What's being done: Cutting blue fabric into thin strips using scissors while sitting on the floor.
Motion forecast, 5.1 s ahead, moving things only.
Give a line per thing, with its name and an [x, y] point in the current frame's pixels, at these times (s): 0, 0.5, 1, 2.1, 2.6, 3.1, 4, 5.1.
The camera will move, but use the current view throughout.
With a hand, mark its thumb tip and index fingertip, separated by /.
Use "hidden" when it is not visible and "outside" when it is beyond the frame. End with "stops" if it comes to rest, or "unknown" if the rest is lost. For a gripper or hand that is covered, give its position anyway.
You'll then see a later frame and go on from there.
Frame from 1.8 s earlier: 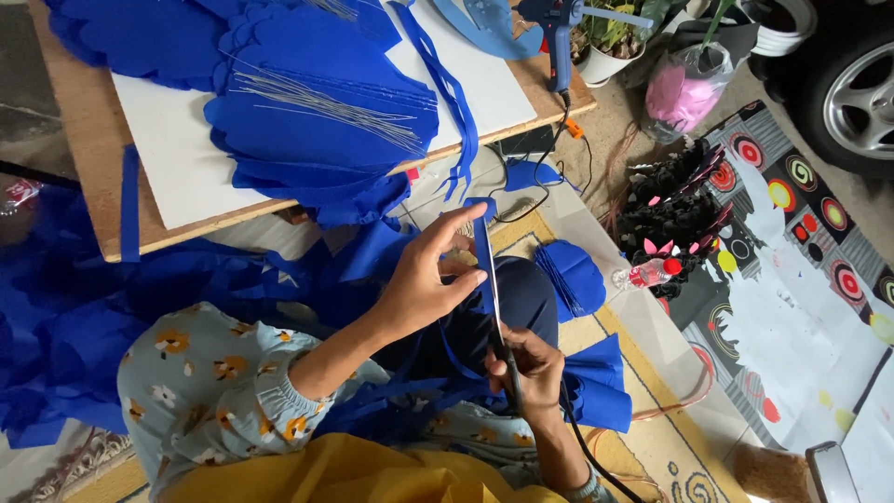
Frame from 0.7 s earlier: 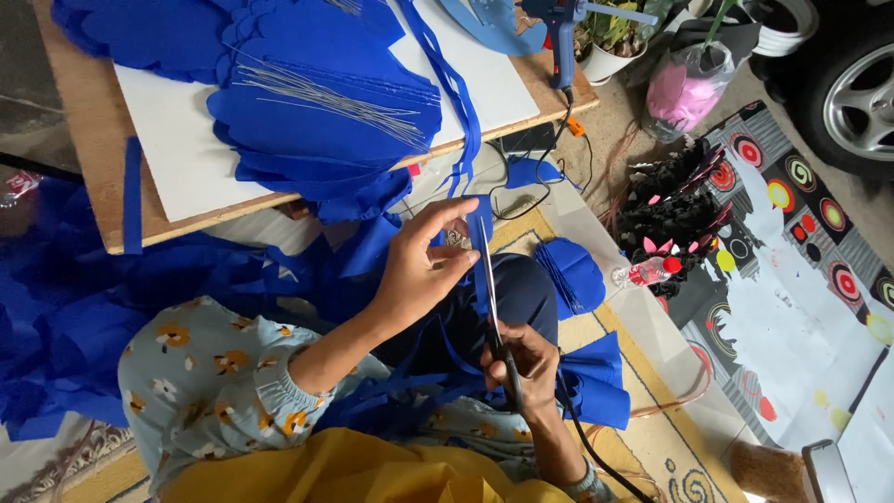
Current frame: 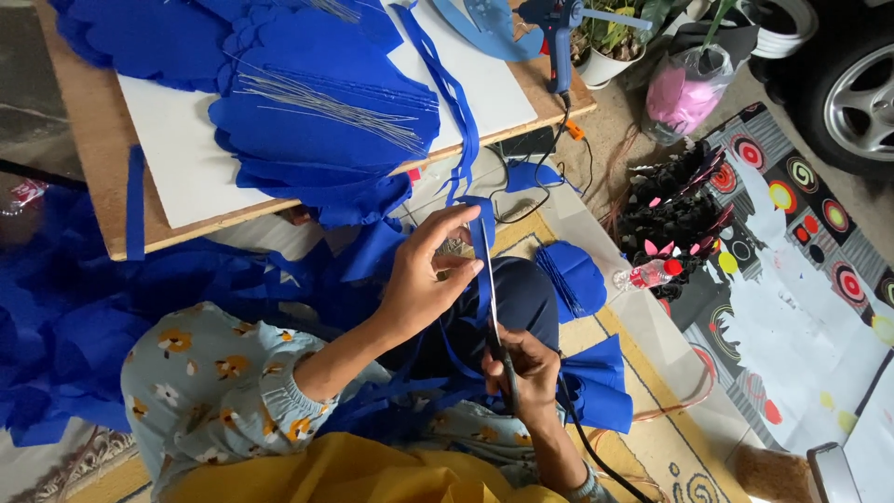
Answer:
blue fabric piece: [481, 235] [487, 237] [465, 228] [485, 242] [485, 244] [462, 229] [479, 244] [483, 245]
left hand: [476, 266]/[480, 211] [482, 279]/[483, 212] [459, 245]/[458, 201] [477, 274]/[479, 212] [479, 280]/[481, 212] [459, 253]/[459, 201] [475, 275]/[478, 211] [479, 281]/[478, 208]

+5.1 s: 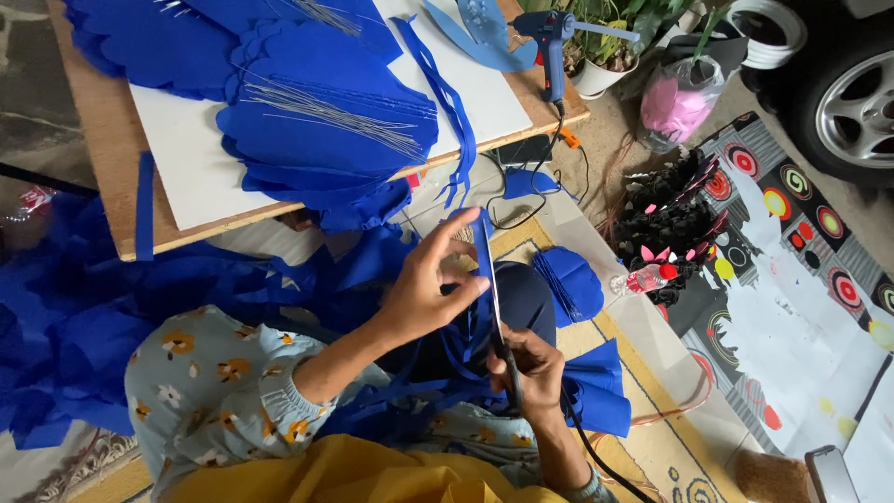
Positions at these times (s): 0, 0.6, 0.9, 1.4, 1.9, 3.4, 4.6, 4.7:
blue fabric piece: [482, 247] [458, 238] [462, 240] [465, 243] [469, 245] stops
left hand: [478, 283]/[476, 212] [456, 259]/[459, 210] [459, 263]/[465, 211] [464, 264]/[465, 205] [468, 275]/[469, 210] [468, 277]/[468, 217] [469, 288]/[474, 213] [470, 287]/[475, 212]

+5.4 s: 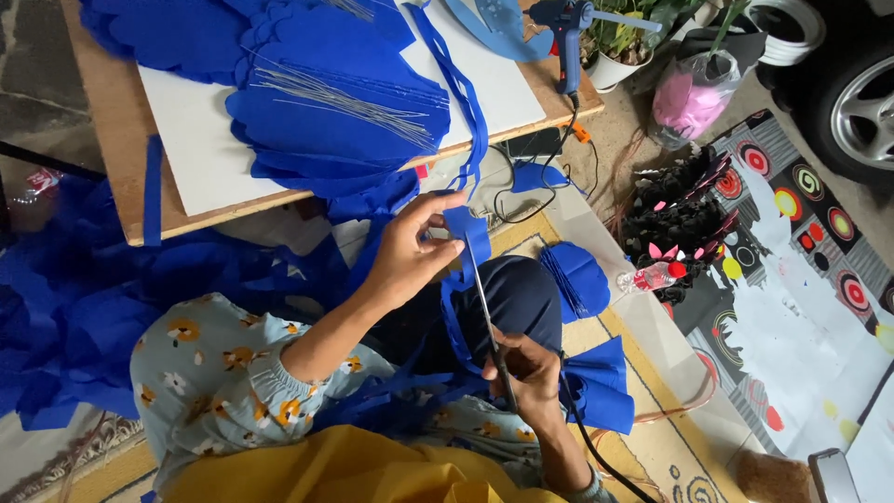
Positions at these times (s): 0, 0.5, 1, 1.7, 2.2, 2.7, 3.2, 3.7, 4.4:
blue fabric piece: [468, 235] [479, 247] [482, 248] [467, 242] [467, 243] [474, 251] stops
left hand: [458, 250]/[466, 201] [474, 258]/[484, 209] [477, 266]/[489, 206] [457, 245]/[471, 201] [462, 251]/[472, 203] [473, 263]/[489, 214] [471, 264]/[484, 206] [474, 271]/[481, 200] [476, 292]/[484, 205]

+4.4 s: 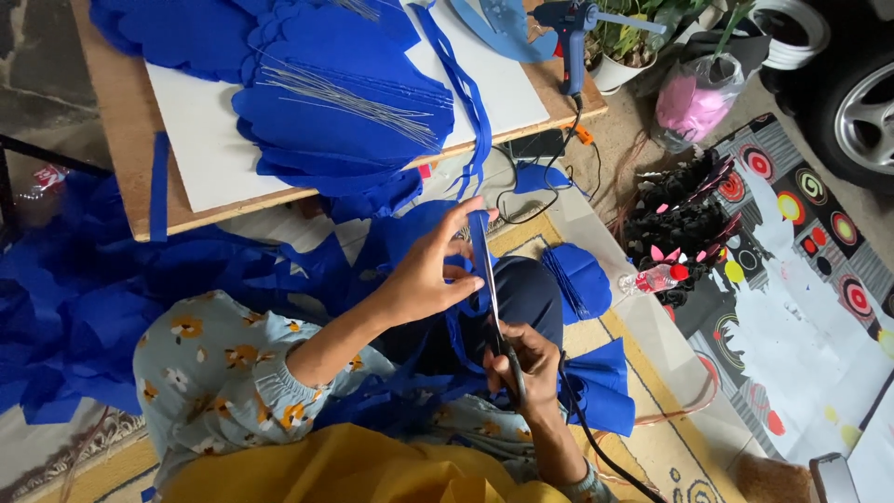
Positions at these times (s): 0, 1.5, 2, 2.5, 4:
blue fabric piece: [478, 243] [450, 215] [456, 219] [458, 216] [481, 236]
left hand: [475, 288]/[483, 200] [446, 242]/[454, 179] [456, 252]/[465, 189] [458, 257]/[469, 192] [468, 281]/[479, 200]

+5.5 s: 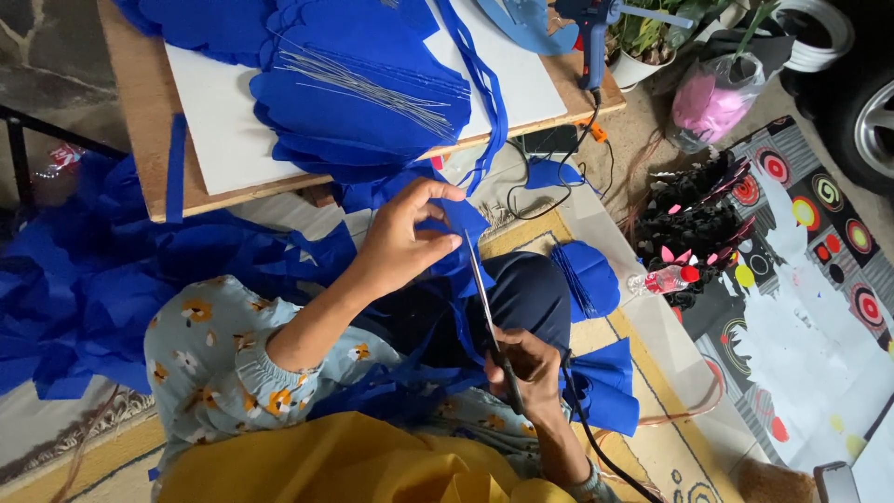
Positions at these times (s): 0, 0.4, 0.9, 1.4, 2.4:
blue fabric piece: [462, 228] [472, 231] [478, 237] [485, 236] [491, 236]
left hand: [454, 246]/[461, 201] [458, 253]/[472, 204] [466, 258]/[480, 206] [470, 262]/[483, 201] [479, 272]/[484, 193]
right hand: [486, 373]/[487, 336] [493, 374]/[489, 333] [492, 369]/[489, 329] [491, 362]/[491, 329] [491, 355]/[493, 322]

